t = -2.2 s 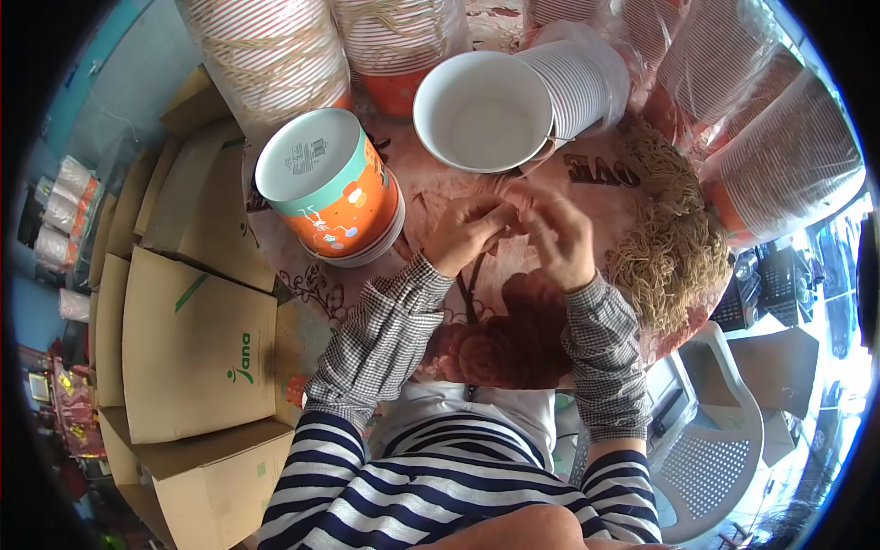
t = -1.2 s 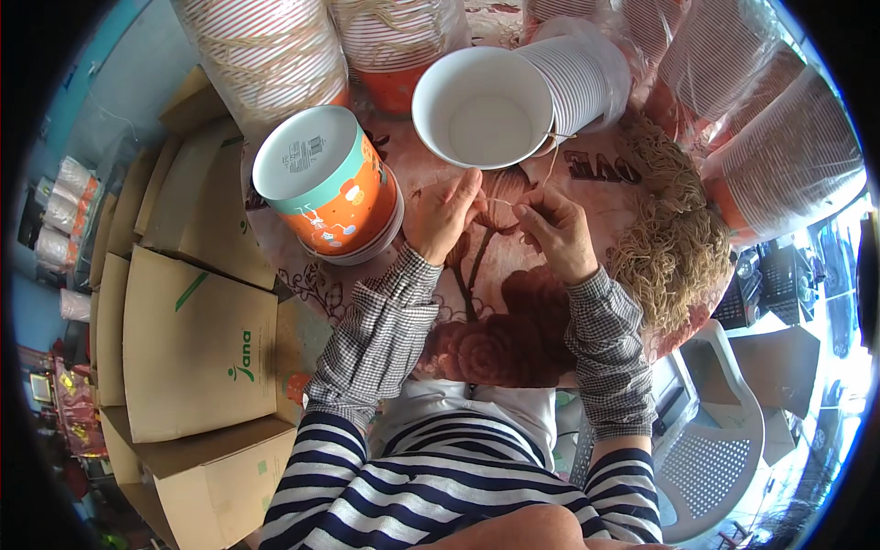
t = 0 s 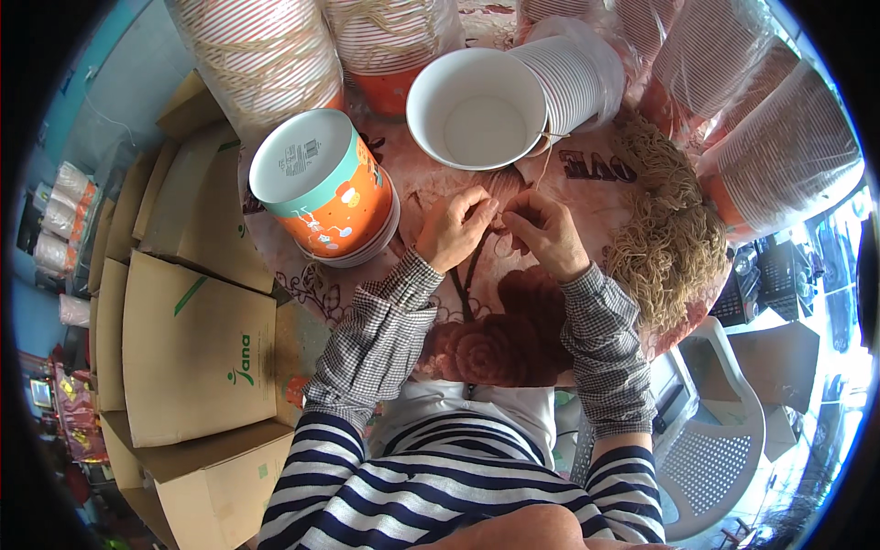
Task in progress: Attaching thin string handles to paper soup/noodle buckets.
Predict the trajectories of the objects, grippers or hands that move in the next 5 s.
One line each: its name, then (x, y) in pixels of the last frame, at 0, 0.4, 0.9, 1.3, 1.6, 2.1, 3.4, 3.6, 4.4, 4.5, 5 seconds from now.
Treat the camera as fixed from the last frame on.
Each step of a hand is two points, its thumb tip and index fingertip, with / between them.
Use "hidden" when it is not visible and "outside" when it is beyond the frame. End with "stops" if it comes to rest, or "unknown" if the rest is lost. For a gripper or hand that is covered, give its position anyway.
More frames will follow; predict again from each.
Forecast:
orange and teal paper bucket: (477, 109) (477, 109) (477, 109) (477, 109) (477, 109) (464, 129) (471, 146) stops
thin tan string handle: (538, 180) (537, 180) (537, 180) (537, 179) (541, 179) (537, 177) (501, 194) (496, 195) (491, 182) (492, 184) (494, 189)
left hand: (495, 202)/(487, 206) (493, 188)/(485, 209) (498, 199)/(490, 204) (493, 202)/(493, 197) (476, 199)/(485, 185) (519, 185)/(530, 152) (476, 172)/(489, 159) (477, 175)/(492, 152) (479, 171)/(501, 139) stops
right hand: (507, 217)/(508, 215) (510, 215)/(510, 212) (510, 216)/(512, 211) (511, 211)/(514, 208) (513, 211)/(515, 209) (549, 185)/(545, 187) (509, 199)/(506, 199) (496, 216)/(495, 206) (498, 220)/(497, 206) (499, 219)/(501, 207) (510, 205)/(513, 194)

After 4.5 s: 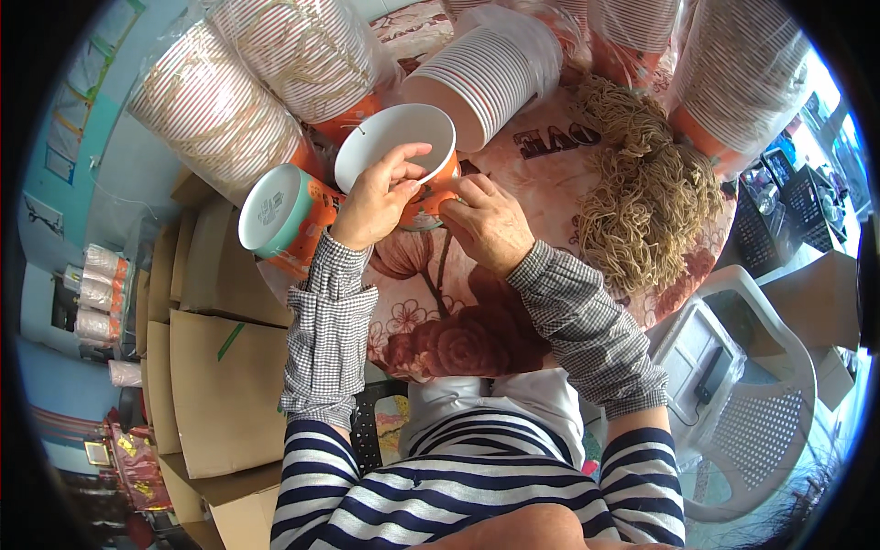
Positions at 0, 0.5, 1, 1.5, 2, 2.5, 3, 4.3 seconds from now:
orange and teal paper bucket: (397, 159) (398, 159) (396, 159) (400, 158) (402, 154) (416, 181) (429, 219) (427, 279)
thin tan string handle: (433, 188) (436, 193) (439, 189) (441, 195) (444, 199) (445, 204) (421, 263) (415, 265)
left hand: (418, 182)/(432, 147) (418, 182)/(432, 149) (418, 183)/(429, 147) (429, 197)/(440, 170) (432, 196)/(426, 195) (424, 227)/(418, 220) (419, 249)/(408, 246) (431, 301)/(438, 288)
right hand: (450, 218)/(446, 207) (454, 203)/(454, 193) (455, 196)/(456, 196) (457, 195)/(458, 199) (456, 206)/(460, 198) (463, 178)/(454, 164) (429, 252)/(429, 251) (397, 233)/(365, 210)

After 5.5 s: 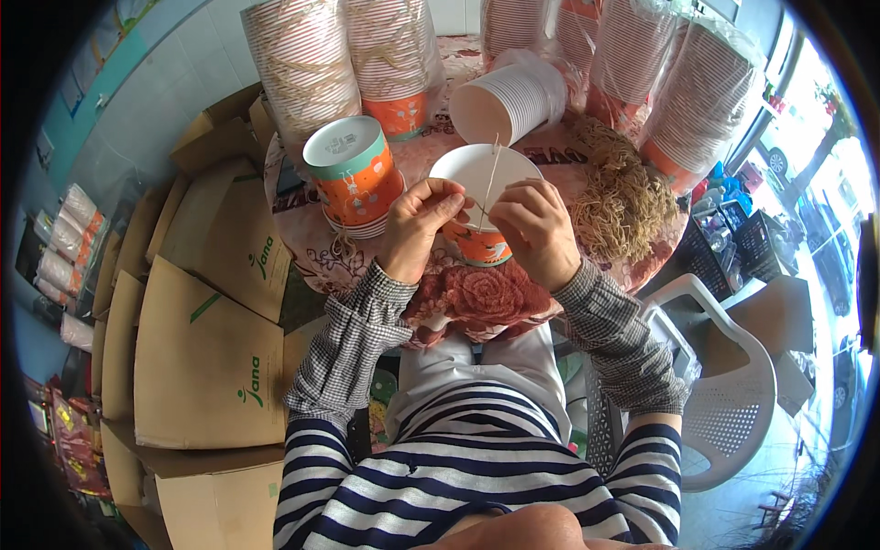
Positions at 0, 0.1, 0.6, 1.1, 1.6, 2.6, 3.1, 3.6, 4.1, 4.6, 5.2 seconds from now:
orange and teal paper bucket: (485, 199) (484, 198) (484, 198) (484, 198) (484, 198) (484, 198) (485, 199) (486, 197) (480, 199) (355, 113) (357, 160)
thin tan string handle: (488, 191) (490, 177) (489, 179) (494, 178) (496, 176) (492, 180) (497, 168) (523, 186) (487, 144) hidden hidden
left hand: (461, 197)/(465, 192) (467, 197)/(470, 188) (468, 202)/(464, 189) (469, 204)/(469, 195) (470, 208)/(475, 201) (467, 217)/(469, 212) (485, 205)/(484, 197) (485, 231)/(480, 227) (465, 239)/(467, 231) (316, 184)/(322, 182) (329, 214)/(341, 225)
right hand: (501, 222)/(499, 210) (492, 221)/(488, 209) (484, 207)/(477, 202) (485, 216)/(486, 205) (490, 210)/(489, 198) (493, 199)/(491, 193) (490, 198)/(491, 188) (550, 131)/(553, 124) (535, 211)/(528, 201) (536, 212)/(532, 214) (534, 215)/(529, 218)

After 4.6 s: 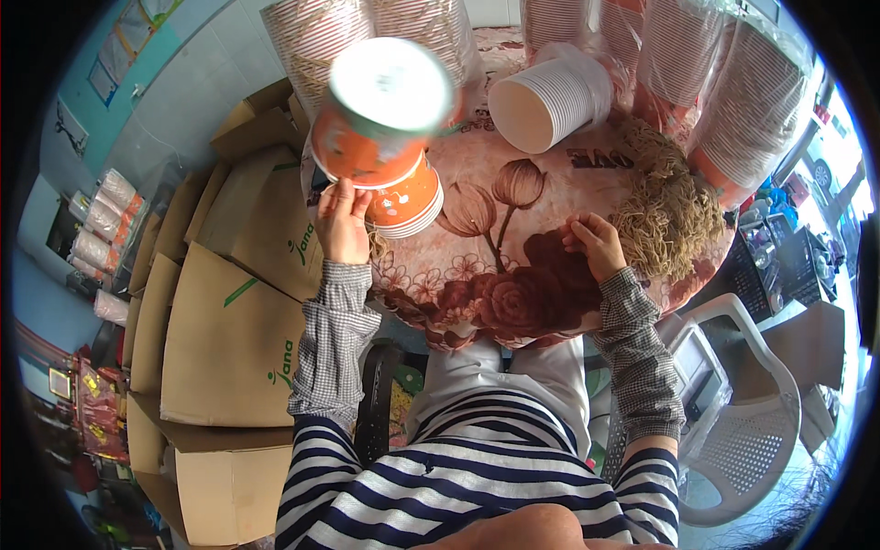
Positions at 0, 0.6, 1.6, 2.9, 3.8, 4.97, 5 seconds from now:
orange and teal paper bucket: (381, 113) (382, 163) stops
thin tan string handle: hidden hidden hidden (533, 268) (570, 288) (558, 152) (565, 151)
left hand: (344, 183)/(350, 182) (361, 211)/(373, 223) (420, 245)/(411, 260) (509, 263)/(528, 252) (467, 276)/(496, 274) (539, 157)/(538, 142) (542, 153)/(542, 139)
right hand: (576, 220)/(571, 221) (574, 223)/(568, 225) (595, 215)/(593, 209) (546, 281)/(544, 280) (508, 296)/(501, 294) (566, 140)/(562, 141) (568, 140)/(564, 141)

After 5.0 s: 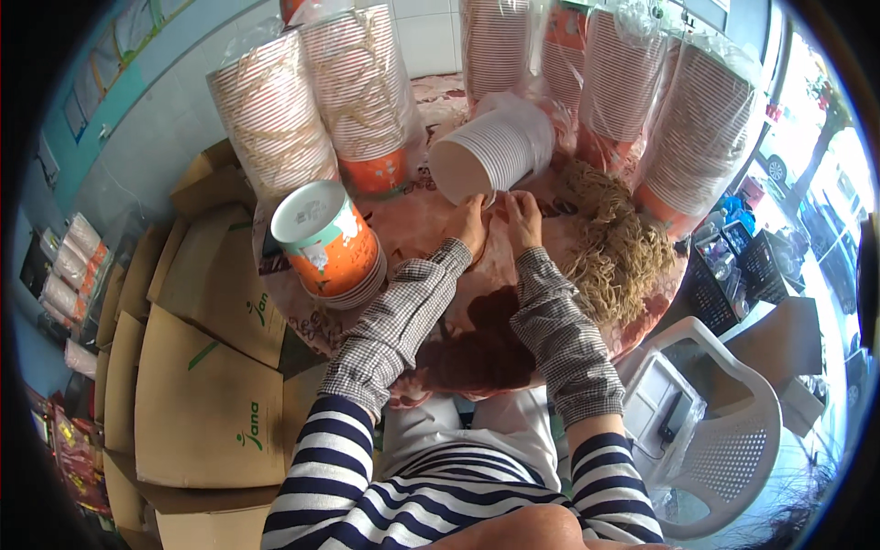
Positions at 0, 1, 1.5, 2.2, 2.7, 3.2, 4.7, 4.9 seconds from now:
orange and teal paper bucket: (462, 172) (451, 176) (455, 239) (429, 223) (432, 203) stops
thin tan string handle: (500, 205) (479, 238) (510, 207) (482, 222) (462, 224) (462, 222) (439, 239) (439, 238)
left hand: (479, 209)/(477, 194) (479, 209)/(479, 211) (426, 293)/(431, 280) (436, 278)/(440, 261) (433, 257)/(432, 249) (439, 253)/(432, 252) (437, 250)/(438, 235) (433, 243)/(439, 235)
right hand: (503, 194)/(500, 195) (496, 204)/(497, 203) (515, 197)/(513, 197) (489, 213)/(490, 208) (473, 224)/(474, 220) (473, 224)/(475, 219) (453, 248)/(452, 237) (453, 246)/(451, 236)

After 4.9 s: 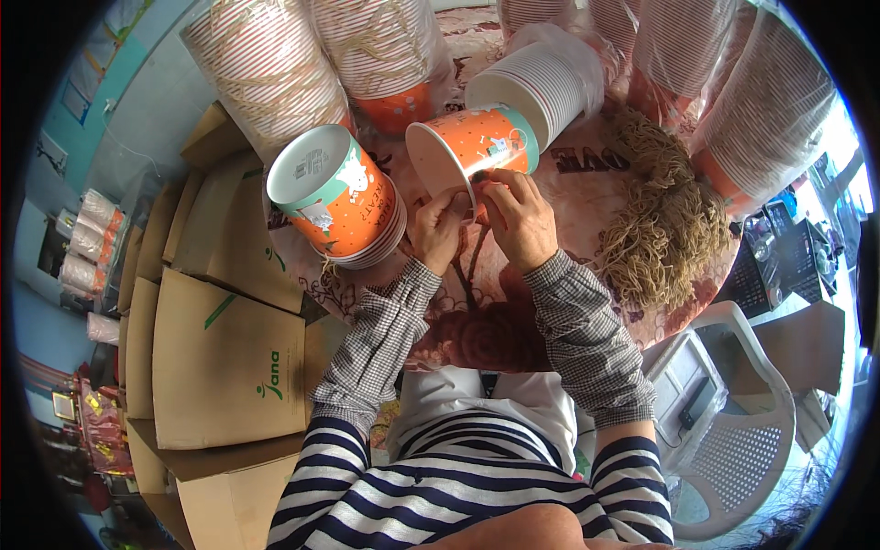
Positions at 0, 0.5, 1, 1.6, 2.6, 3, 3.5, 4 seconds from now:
orange and teal paper bucket: (470, 155) (466, 154) (446, 152) (445, 145) stops
thin tan string handle: (474, 191) (474, 191) (509, 174) (505, 184) (503, 186) (510, 173) (500, 179) (509, 186)
left hand: (468, 195)/(475, 185) (468, 193)/(473, 191) (510, 175)/(512, 168) (503, 189)/(498, 187) (496, 183)/(498, 189) (495, 184)/(495, 175) (491, 180)/(496, 172) (501, 187)/(502, 178)
right hand: (491, 201)/(490, 189) (494, 197)/(492, 183) (510, 187)/(511, 177) (523, 181)/(523, 173) (513, 195)/(513, 185) (534, 172)/(535, 168) (512, 198)/(506, 186) (515, 186)/(514, 176)

